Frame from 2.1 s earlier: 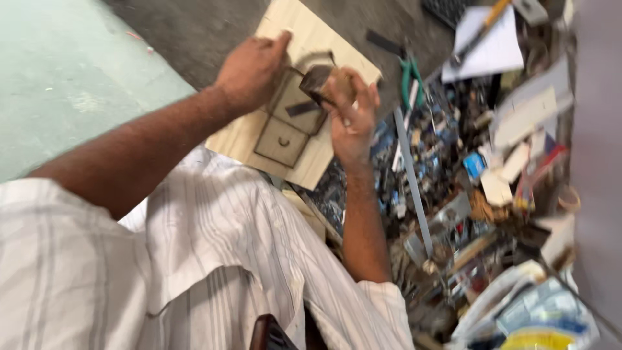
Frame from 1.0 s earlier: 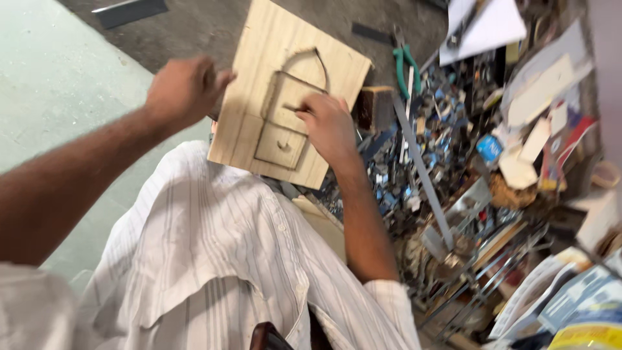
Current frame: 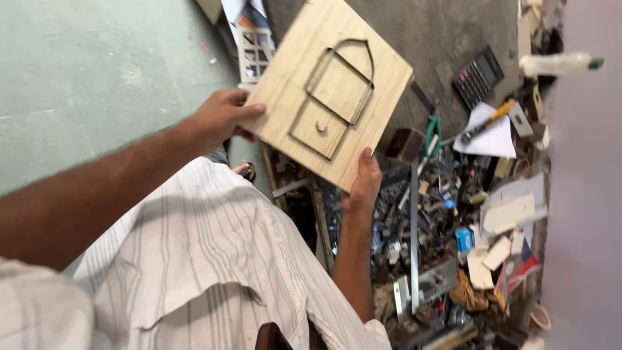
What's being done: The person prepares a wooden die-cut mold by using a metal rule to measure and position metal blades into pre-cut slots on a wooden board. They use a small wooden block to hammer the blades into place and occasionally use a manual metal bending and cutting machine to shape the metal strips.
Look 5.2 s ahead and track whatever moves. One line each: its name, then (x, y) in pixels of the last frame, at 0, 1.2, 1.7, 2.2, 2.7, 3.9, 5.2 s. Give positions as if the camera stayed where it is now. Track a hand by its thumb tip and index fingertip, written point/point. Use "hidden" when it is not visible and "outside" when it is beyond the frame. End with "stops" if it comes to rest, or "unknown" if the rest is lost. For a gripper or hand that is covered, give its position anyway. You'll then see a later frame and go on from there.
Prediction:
wooden die board with metal blades: (330, 92) (40, 9) outside (196, 13) (179, 20) stops
pair of long plywood planks: hidden outside outside outside outside outside (331, 22)
left hand: (262, 100)/(266, 106) (98, 57)/(106, 72) (131, 77)/(102, 68) (141, 105)/(108, 84) (136, 93)/(110, 74) (309, 109)/(314, 105) (307, 66)/(270, 51)
right hand: (368, 148)/(357, 138) (146, 100)/(135, 35) (211, 47)/(200, 24) (229, 47)/(230, 34) (211, 58)/(213, 51) (321, 131)/(319, 128) (320, 88)/(321, 84)

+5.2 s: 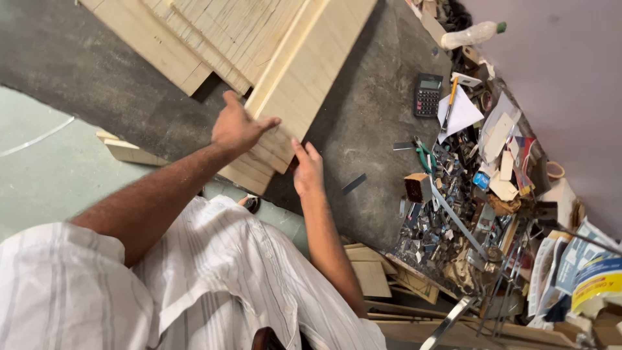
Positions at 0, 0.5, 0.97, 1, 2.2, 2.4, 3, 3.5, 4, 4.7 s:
pair of long plywood planks: (296, 83) (320, 38) outside outside outside outside outside hidden hidden hidden
left hand: (278, 118)/(239, 100) (279, 85)/(245, 46) outside outside outside (236, 97)/(279, 81) (223, 237)/(275, 254) outside outside outside
right hand: (295, 139)/(299, 133) (291, 111)/(289, 110) outside outside (268, 96)/(261, 95) (294, 119)/(304, 105) (269, 256)/(274, 248) outside outside outside

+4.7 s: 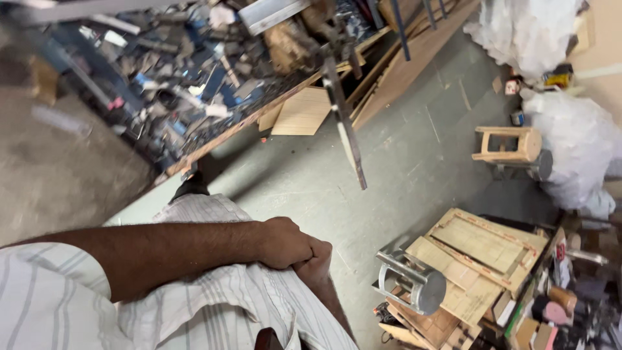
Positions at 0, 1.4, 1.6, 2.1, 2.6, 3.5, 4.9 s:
left hand: (295, 260)/(301, 260) (379, 113)/(384, 109) (372, 99)/(375, 95) (356, 83)/(363, 78) (337, 67)/(343, 62) (345, 58)/(350, 56) (336, 43)/(344, 41)
right hand: (286, 248)/(294, 245) (374, 102)/(384, 94) (370, 86)/(378, 75) (356, 66)/(366, 59) (335, 48)/(341, 38) (346, 40)/(358, 32) (335, 23)/(344, 8)

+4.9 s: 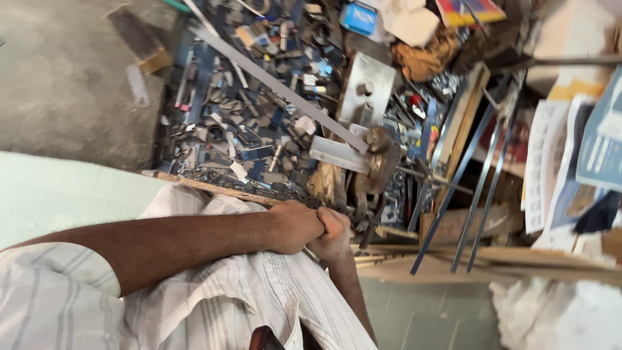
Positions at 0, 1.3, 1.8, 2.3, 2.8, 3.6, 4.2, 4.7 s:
small dark wooden block: (139, 40) (139, 40) outside outside outside stops
long steel ruler: (280, 89) outside outside stops
dark flat metal strip: hidden outside outside outside outside outside (123, 29) hidden
left hand: (297, 237)/(306, 235) (35, 52)/outside outside outside outside (70, 17)/(63, 2) outside unknown
right hand: (303, 223)/(315, 218) outside outside outside outside outside (181, 17)/(182, 9) outside

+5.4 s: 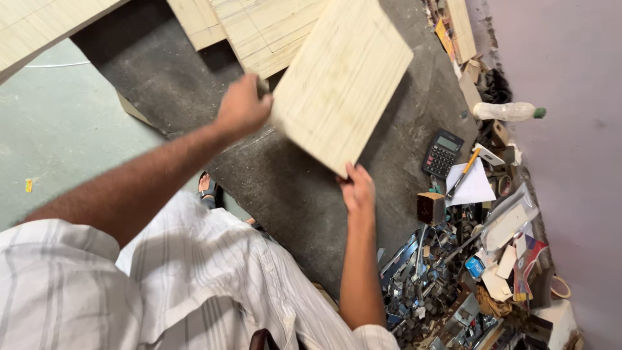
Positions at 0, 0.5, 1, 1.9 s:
rectangular plywood board with pencil outline: (342, 83) (362, 160) (366, 160) (400, 144)
left hand: (269, 98)/(261, 87) (285, 176)/(280, 166) (289, 177)/(283, 167) (294, 193)/(289, 192)
right hand: (349, 164)/(346, 159) (356, 238)/(356, 230) (367, 228)/(373, 217) (420, 221)/(429, 200)

